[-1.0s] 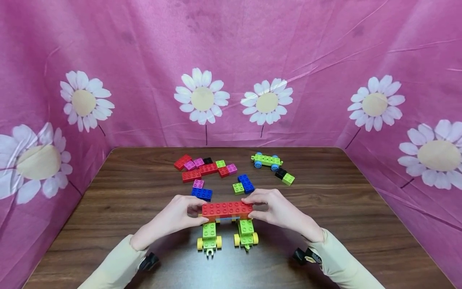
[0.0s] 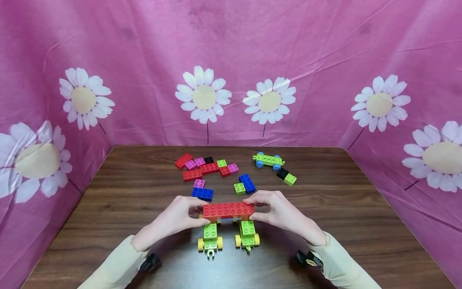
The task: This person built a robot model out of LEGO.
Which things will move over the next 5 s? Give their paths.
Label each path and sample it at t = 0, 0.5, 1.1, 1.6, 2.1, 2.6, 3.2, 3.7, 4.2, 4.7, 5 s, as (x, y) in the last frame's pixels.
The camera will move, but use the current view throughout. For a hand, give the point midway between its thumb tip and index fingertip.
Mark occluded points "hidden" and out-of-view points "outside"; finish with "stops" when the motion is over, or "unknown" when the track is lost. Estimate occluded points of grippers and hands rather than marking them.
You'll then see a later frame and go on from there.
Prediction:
LEGO model with red top and green wheeled bases: (229, 221) (229, 221) (231, 223) (237, 225) stops
black square brick: (209, 160) (209, 160) (209, 160) (209, 160) (209, 160) (209, 160) (211, 158) (212, 156) (212, 166) (209, 193) (209, 202)
left hand: (213, 217) (214, 219) (217, 219) (222, 222) (214, 169) (211, 157) (214, 159) (214, 157) (216, 168) (211, 194) (212, 205)
right hand: (250, 213) (250, 213) (254, 216) (261, 218) stops

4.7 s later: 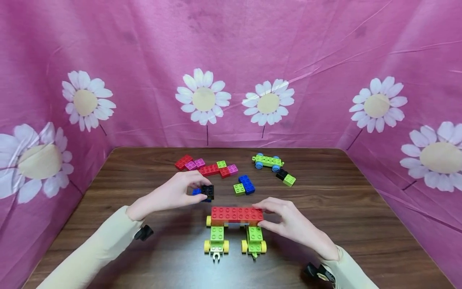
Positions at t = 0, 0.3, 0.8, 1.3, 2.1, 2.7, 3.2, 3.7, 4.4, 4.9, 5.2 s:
black square brick: (208, 192) (208, 201) (212, 210) stops
left hand: (211, 194) (212, 205) (214, 213) (217, 214) (216, 213) (216, 213) (217, 214) (223, 217) stops
right hand: (260, 218) (260, 218) (257, 218) (256, 217) (255, 217) (255, 217) (255, 217) (258, 213) (288, 171) stops

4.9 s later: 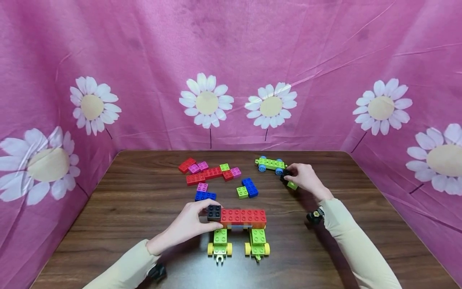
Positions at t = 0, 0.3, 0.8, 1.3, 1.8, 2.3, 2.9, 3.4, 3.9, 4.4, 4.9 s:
black square brick: (285, 175) (285, 175) (271, 198) (267, 213) stops
right hand: (292, 174) (290, 176) (277, 201) (272, 215) (271, 216) (269, 217) stops

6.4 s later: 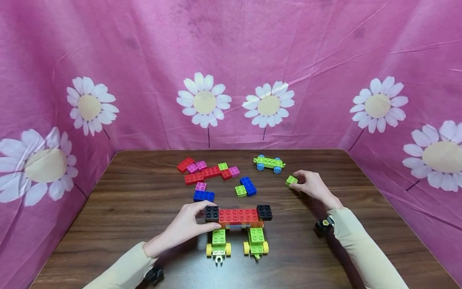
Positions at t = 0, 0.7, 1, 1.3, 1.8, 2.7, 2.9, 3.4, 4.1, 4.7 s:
lime green square brick: (292, 181) (287, 178) (275, 177) (263, 181) (239, 203) (231, 213) stops
right hand: (298, 181) (294, 178) (282, 178) (269, 183) (244, 206) (234, 218) stops

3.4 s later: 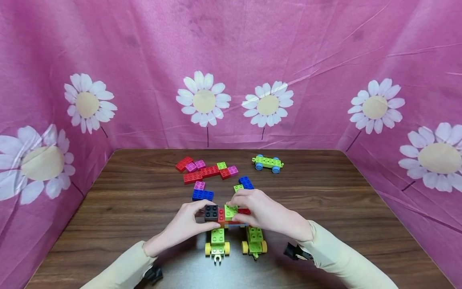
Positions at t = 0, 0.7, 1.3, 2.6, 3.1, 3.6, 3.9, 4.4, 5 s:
lime green square brick: (239, 188) (239, 188) (239, 188) (239, 188) (239, 190) (245, 186) (247, 196) (246, 210) (244, 210)
right hand: (233, 218) (233, 219) (233, 218) (241, 191) (242, 192) (248, 189) (250, 200) (248, 214) (245, 215)

